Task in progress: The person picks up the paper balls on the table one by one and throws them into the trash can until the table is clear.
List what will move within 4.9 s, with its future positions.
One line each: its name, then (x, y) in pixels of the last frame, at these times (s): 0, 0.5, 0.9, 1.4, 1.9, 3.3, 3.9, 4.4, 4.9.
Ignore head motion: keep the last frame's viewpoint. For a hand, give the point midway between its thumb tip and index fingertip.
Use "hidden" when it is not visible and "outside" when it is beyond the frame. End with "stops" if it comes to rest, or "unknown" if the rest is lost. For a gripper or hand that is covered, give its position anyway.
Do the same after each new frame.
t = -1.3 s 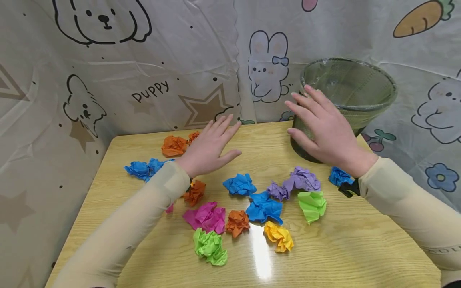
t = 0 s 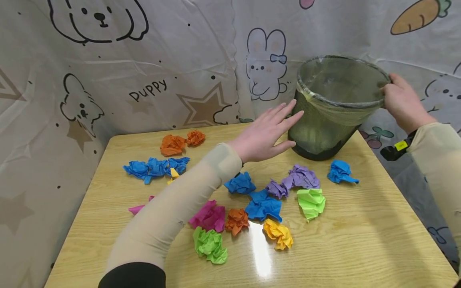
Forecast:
dark mesh trash can with plastic liner: (322, 109) (315, 111) (307, 111) (285, 112) (268, 113) (229, 119) (232, 119) stops
left hand: (292, 128) (295, 113) (286, 111) (263, 111) (243, 114) (198, 120) (196, 116) stops

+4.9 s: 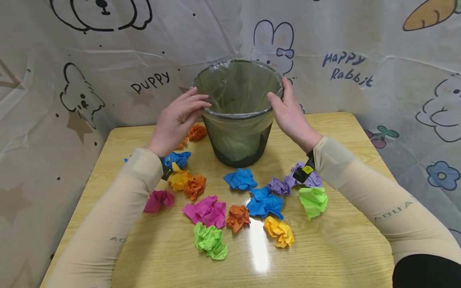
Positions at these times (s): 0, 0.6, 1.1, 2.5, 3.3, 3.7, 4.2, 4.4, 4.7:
crumpled blue paper ball: (346, 172) (346, 172) (346, 172) (346, 172) (336, 175) (333, 177) (333, 178) (335, 174) (337, 159)
left hand: (203, 110) (209, 114) (212, 113) (300, 195) (302, 194) unknown
right hand: (272, 84) (275, 82) (276, 80) (329, 163) (325, 173) (322, 174) (323, 176) (325, 173) (325, 160)

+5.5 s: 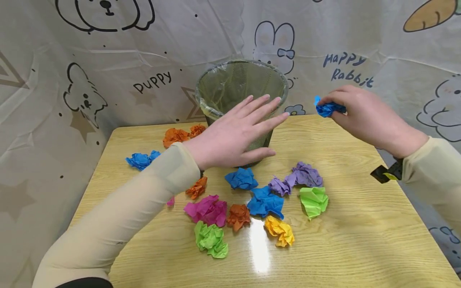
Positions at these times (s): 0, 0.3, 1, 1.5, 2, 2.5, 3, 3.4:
crumpled blue paper ball: (329, 108) (319, 95) (269, 79) (249, 86) (247, 89) (244, 148) stops
left hand: (276, 135) (260, 120) unknown
right hand: (316, 112) (305, 99) (262, 82) (242, 89) (238, 90) stops

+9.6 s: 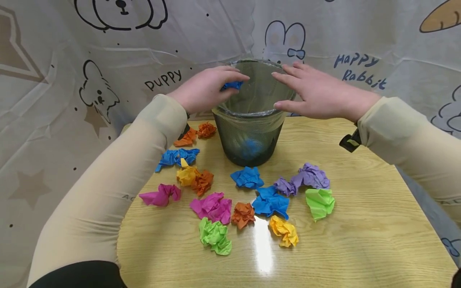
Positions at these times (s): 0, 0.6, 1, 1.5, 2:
crumpled blue paper ball: (232, 86) (240, 98) (239, 118) (239, 142) (239, 142)
left hand: (238, 88) (243, 90) (244, 83) (238, 78) unknown

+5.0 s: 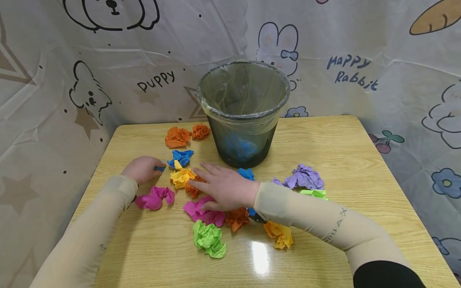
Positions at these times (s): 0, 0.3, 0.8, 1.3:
crumpled blue paper ball: (159, 169) (158, 169) (152, 159) hidden
left hand: (162, 169) (161, 170) (158, 160) unknown

